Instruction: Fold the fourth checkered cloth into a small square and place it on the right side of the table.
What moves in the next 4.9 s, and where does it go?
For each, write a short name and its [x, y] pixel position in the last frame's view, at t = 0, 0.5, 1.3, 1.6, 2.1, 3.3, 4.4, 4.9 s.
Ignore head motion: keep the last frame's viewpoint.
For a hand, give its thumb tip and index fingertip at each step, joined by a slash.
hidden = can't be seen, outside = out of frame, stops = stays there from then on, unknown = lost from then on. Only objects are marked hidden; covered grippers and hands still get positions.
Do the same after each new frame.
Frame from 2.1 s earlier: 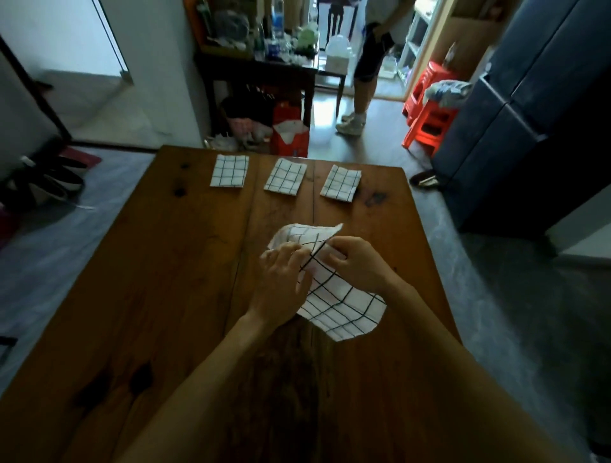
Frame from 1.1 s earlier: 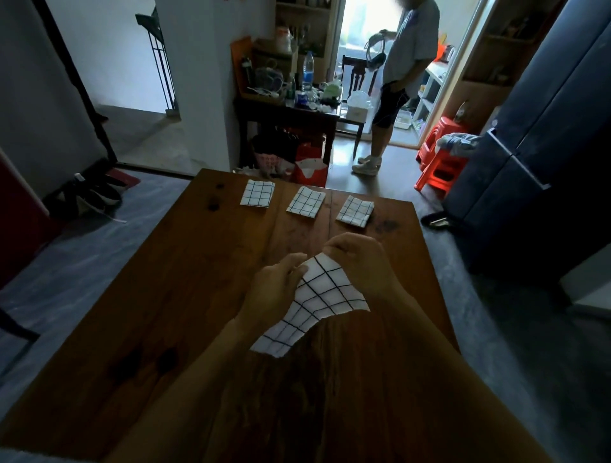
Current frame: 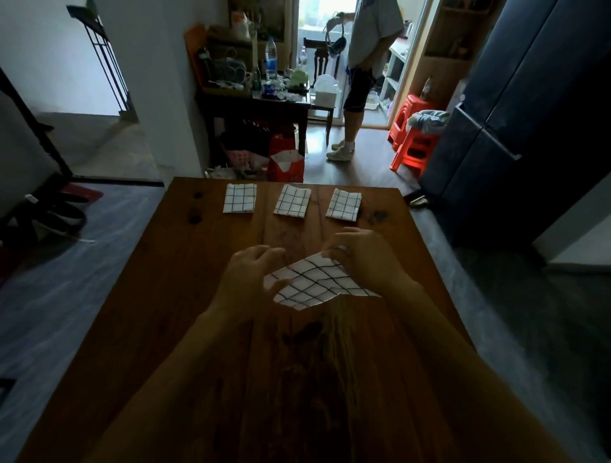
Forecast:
white checkered cloth: [315, 282] [319, 292] [355, 289] [358, 284] [350, 293] [356, 283] [399, 270] [349, 320]
left hand: [288, 280]/[283, 253] [302, 266]/[302, 267] [309, 270]/[312, 262] [311, 265]/[315, 254] [323, 263]/[325, 239] [297, 286]/[300, 283] [299, 289]/[303, 282] [331, 288]/[334, 290]
right hand: [322, 248]/[325, 254] [354, 268]/[357, 270] [376, 253]/[373, 257] [382, 245]/[377, 249] [385, 251]/[401, 228] [392, 234]/[385, 235] [408, 225]/[400, 225] [354, 263]/[351, 257]

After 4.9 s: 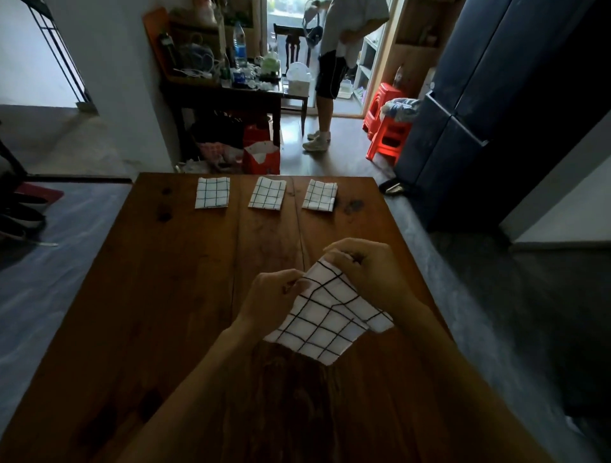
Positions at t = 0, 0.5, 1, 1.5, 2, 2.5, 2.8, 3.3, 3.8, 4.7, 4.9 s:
white checkered cloth: [325, 311] [293, 324] [298, 309] [297, 325] [293, 331] [292, 336] [293, 335] [294, 334] [292, 335] [294, 335] [288, 311]
left hand: [306, 280]/[309, 281] [273, 305]/[276, 304] [276, 290]/[271, 283] [267, 336]/[271, 323] [279, 326]/[274, 303] [283, 339]/[272, 317] [288, 333]/[274, 312] [279, 332]/[269, 311] [283, 332]/[273, 311] [276, 328]/[283, 317] [280, 288]/[282, 281]
right hand: [327, 254]/[324, 248] [326, 305]/[328, 289] [311, 277]/[307, 275] [313, 322]/[312, 320] [304, 327]/[305, 306] [300, 339]/[301, 312] [301, 330]/[303, 310] [307, 329]/[309, 311] [296, 334]/[295, 313] [305, 334]/[303, 305] [292, 295]/[287, 292]

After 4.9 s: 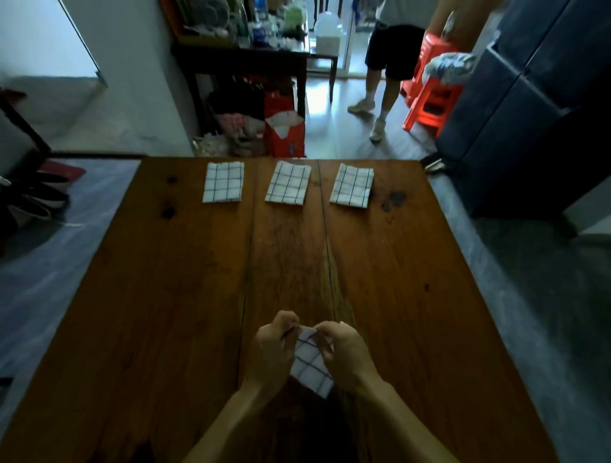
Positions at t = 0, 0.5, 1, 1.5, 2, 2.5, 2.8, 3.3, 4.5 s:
white checkered cloth: [309, 361] [228, 274] outside hidden hidden hidden hidden hidden outside
left hand: [300, 330]/[302, 324] [183, 242]/[181, 253] unknown
right hand: [315, 336]/[308, 329] [269, 244]/[251, 240] unknown

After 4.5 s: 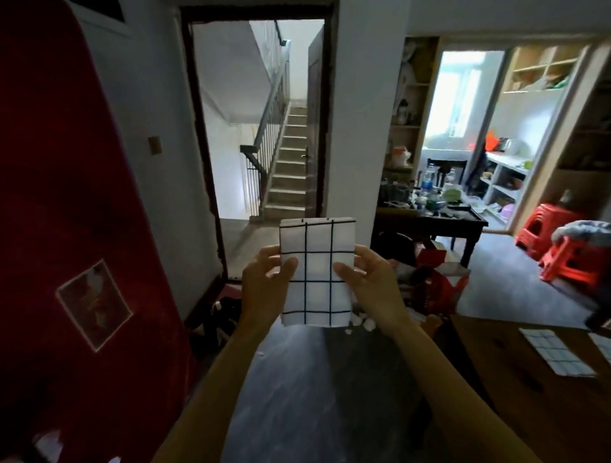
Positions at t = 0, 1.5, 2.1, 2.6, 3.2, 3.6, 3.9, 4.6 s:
white checkered cloth: [318, 272] [427, 193] [509, 255] [513, 311] [495, 345] [498, 345] stops
left hand: [295, 259]/[290, 251] [422, 182]/[422, 179] [515, 246]/[519, 246] [535, 312]/[540, 312] [527, 348]/[531, 353] [520, 343]/[526, 350] [531, 341]/[536, 348] [561, 342]/[580, 357]
right hand: [334, 260]/[337, 252] [436, 192]/[441, 187] [517, 256]/[524, 252] [512, 309]/[519, 315] [488, 345]/[485, 358] [491, 341]/[489, 353] [498, 339]/[500, 350] [540, 341]/[542, 354]

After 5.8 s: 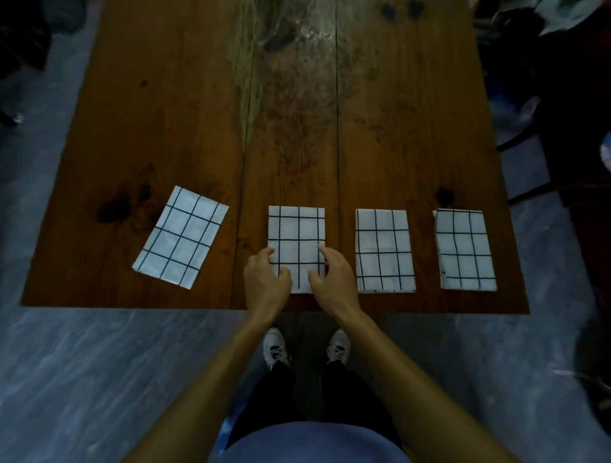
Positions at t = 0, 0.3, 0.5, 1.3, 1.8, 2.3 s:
white checkered cloth: [181, 237] [181, 237] [181, 237] [188, 235] [199, 240] [205, 245]
left hand: [285, 266]/[271, 245] [280, 264]/[267, 245] [257, 266]/[244, 247] [170, 247]/[156, 232] [179, 256]/[171, 233] [184, 264]/[174, 240]
right hand: [311, 270]/[320, 242] [314, 269]/[323, 243] [310, 270]/[316, 242] [211, 265]/[218, 240] [196, 259]/[212, 237] [212, 266]/[226, 242]

